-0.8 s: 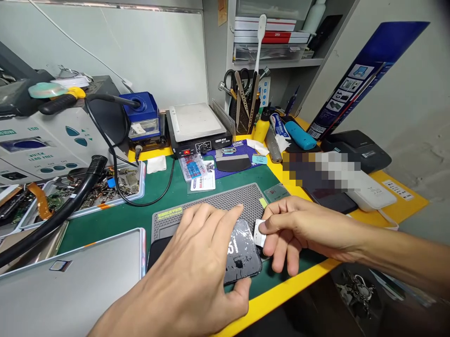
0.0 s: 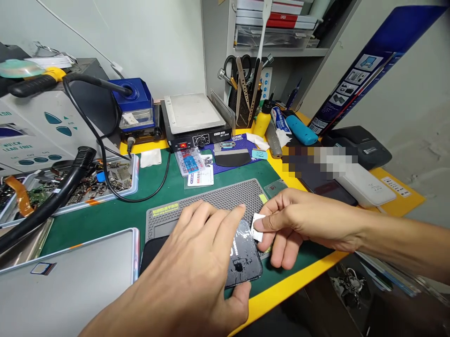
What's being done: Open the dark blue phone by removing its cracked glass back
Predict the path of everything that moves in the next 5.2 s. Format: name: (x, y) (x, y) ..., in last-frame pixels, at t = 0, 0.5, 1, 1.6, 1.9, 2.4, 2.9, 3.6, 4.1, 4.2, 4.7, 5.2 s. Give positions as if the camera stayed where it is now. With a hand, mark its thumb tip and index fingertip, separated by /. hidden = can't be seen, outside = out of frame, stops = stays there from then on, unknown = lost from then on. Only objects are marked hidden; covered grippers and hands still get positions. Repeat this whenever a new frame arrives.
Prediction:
dark blue phone: (232, 258) (233, 258) (233, 259) (234, 259) (234, 259) (233, 260) (232, 260) (204, 267) (205, 266) (206, 266) (203, 267) (222, 267)
small metal razor blade: (258, 227) (258, 225) (258, 224) (257, 221) (256, 220) (254, 216) (251, 214) (248, 214) (245, 212) (245, 212) (248, 212) (264, 219)
left hand: (232, 271)/(245, 218) (231, 275)/(249, 218) (230, 280)/(245, 218) (227, 275)/(247, 219) (229, 273)/(245, 222) (233, 276)/(247, 227) (234, 279)/(248, 232) (186, 291)/(207, 232) (196, 279)/(215, 230) (196, 282)/(215, 231) (193, 283)/(215, 235) (195, 269)/(222, 243)
right hand: (254, 231)/(263, 242) (254, 227)/(263, 242) (252, 227)/(264, 242) (251, 222)/(260, 239) (250, 220)/(260, 237) (249, 220)/(257, 231) (245, 215)/(257, 230) (242, 218)/(256, 228) (240, 216)/(253, 225) (239, 217)/(253, 225) (241, 216)/(254, 224) (262, 226)/(273, 244)

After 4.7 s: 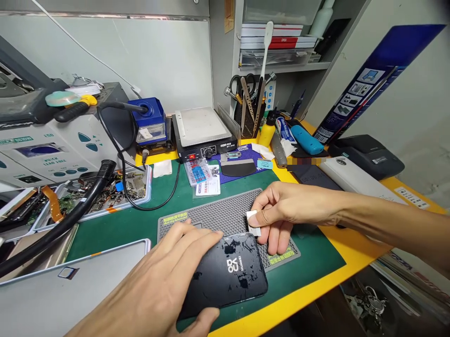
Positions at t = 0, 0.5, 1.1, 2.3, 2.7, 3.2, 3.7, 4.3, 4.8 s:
dark blue phone: (211, 276) (229, 277) (227, 277) (213, 289) (231, 284) (206, 245) (213, 251) (224, 262) (224, 264)
small metal razor blade: (253, 223) (268, 231) (262, 228) (261, 224) (263, 212) (219, 171) (222, 177) (239, 189) (240, 193)
clear plastic pry card: (281, 198) (281, 198) (281, 198) (281, 198) (281, 198) (281, 198) (302, 209) (292, 211) (284, 214)
left hand: (200, 291)/(222, 245) (203, 277)/(228, 253) (198, 283)/(231, 264) (180, 319)/(223, 242) (205, 315)/(254, 223) (199, 262)/(227, 182) (208, 259)/(227, 184) (215, 277)/(244, 198) (213, 277)/(244, 200)
right hand: (246, 227)/(260, 235) (266, 238)/(277, 257) (260, 236)/(277, 257) (251, 219)/(268, 248) (247, 201)/(264, 231) (306, 157)/(309, 165) (293, 211)/(303, 203) (271, 211)/(275, 219) (263, 213)/(268, 220)

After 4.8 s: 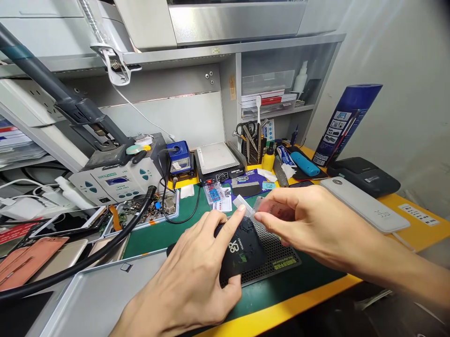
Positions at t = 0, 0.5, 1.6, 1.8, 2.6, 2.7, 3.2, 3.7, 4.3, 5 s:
dark blue phone: (233, 255) (242, 259) (237, 256) (237, 256) (235, 255) (236, 256) (235, 246) (237, 215) (236, 219) (237, 219)
small metal razor blade: (243, 205) (253, 217) (250, 217) (248, 218) (245, 216) (245, 217) (265, 200) hidden hidden hidden
clear plastic pry card: (271, 217) (289, 240) (294, 266) (292, 265) (287, 284) (289, 283) (285, 276) (286, 227) (276, 207) (271, 220)
left hand: (226, 268)/(245, 209) (236, 276)/(256, 222) (237, 274)/(250, 230) (237, 273)/(248, 232) (239, 272)/(247, 230) (239, 272)/(247, 229) (234, 264)/(241, 220) (248, 229)/(231, 186) (229, 197)/(230, 195) (230, 198)/(228, 199)
right hand: (256, 216)/(262, 223) (264, 233)/(279, 241) (268, 260)/(278, 265) (268, 261)/(282, 268) (258, 257)/(283, 283) (260, 236)/(286, 258) (257, 195)/(269, 204) (261, 225)/(271, 235) (259, 205)/(278, 219) (256, 209)/(272, 227)

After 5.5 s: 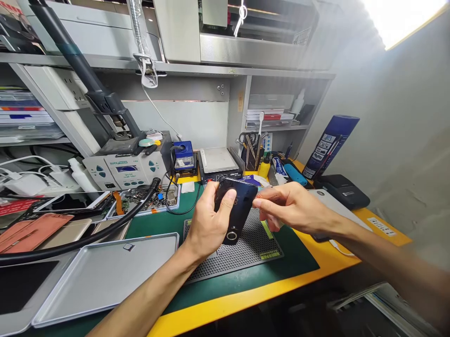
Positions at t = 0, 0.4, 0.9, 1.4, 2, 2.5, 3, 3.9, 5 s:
clear plastic pry card: (267, 206) (270, 202) (263, 206) (264, 210) (264, 206) (263, 208) (261, 211) (261, 213) (274, 191)
right hand: (251, 203)/(264, 222) (254, 201)/(258, 206) (248, 205)/(253, 212) (249, 205)/(254, 213) (251, 204)/(256, 214) (250, 208)/(255, 217) (248, 210)/(252, 219) (249, 211)/(251, 221) (262, 191)/(266, 202)

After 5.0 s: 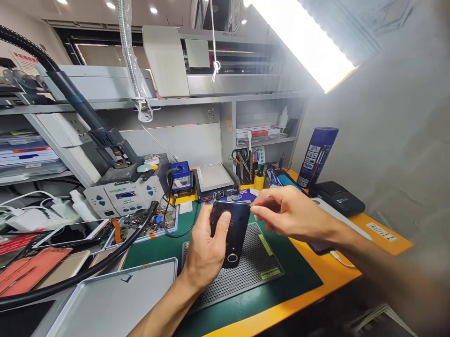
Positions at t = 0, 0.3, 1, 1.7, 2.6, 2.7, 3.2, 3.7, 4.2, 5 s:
dark blue phone: (233, 232) (240, 233) (246, 233) (245, 233) (242, 232) (242, 232) (242, 232) (247, 234) (251, 239) (245, 248)
clear plastic pry card: (263, 208) (274, 209) (287, 225) (285, 224) (282, 222) (281, 222) (282, 223) (282, 220) (281, 233) (270, 246)
left hand: (227, 212)/(228, 212) (234, 219)/(233, 219) (240, 223)/(236, 223) (239, 223)/(235, 223) (236, 221)/(232, 221) (236, 221)/(232, 221) (237, 221)/(233, 221) (242, 224)/(238, 224) (247, 232)/(246, 232) (246, 259)/(240, 242)
right hand: (251, 209)/(257, 219) (261, 213)/(268, 221) (282, 230)/(283, 236) (280, 230)/(278, 236) (277, 228)/(274, 235) (276, 228)/(274, 235) (273, 226)/(276, 235) (277, 224)/(285, 232) (266, 230)/(275, 241) (253, 227)/(258, 240)

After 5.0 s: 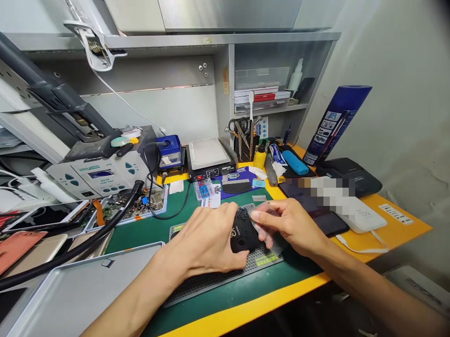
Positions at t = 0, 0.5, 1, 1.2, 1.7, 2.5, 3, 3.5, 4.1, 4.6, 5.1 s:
dark blue phone: (240, 234) (244, 248) (245, 251) (245, 250) (247, 251) (220, 200) (180, 220) (184, 224) (191, 229) stops
clear plastic pry card: (270, 234) (273, 229) (283, 243) (284, 246) (283, 232) (284, 229) (238, 252) (243, 264) (247, 274) (248, 270) (248, 269)
left hand: (241, 246)/(234, 228) (247, 261)/(242, 238) (247, 264)/(240, 244) (247, 267)/(241, 245) (246, 267)/(241, 248) (207, 204)/(186, 165) (135, 188)/(175, 182) (139, 190)/(191, 187) (160, 190)/(201, 192) stops
right hand: (251, 212)/(255, 226) (250, 220)/(259, 226) (258, 226)/(271, 236) (258, 227)/(272, 237) (256, 227)/(272, 227) (250, 209)/(252, 212) (221, 235)/(224, 251) (220, 241)/(234, 264) (221, 250)/(237, 272) (222, 250)/(237, 265) (222, 253)/(237, 263)

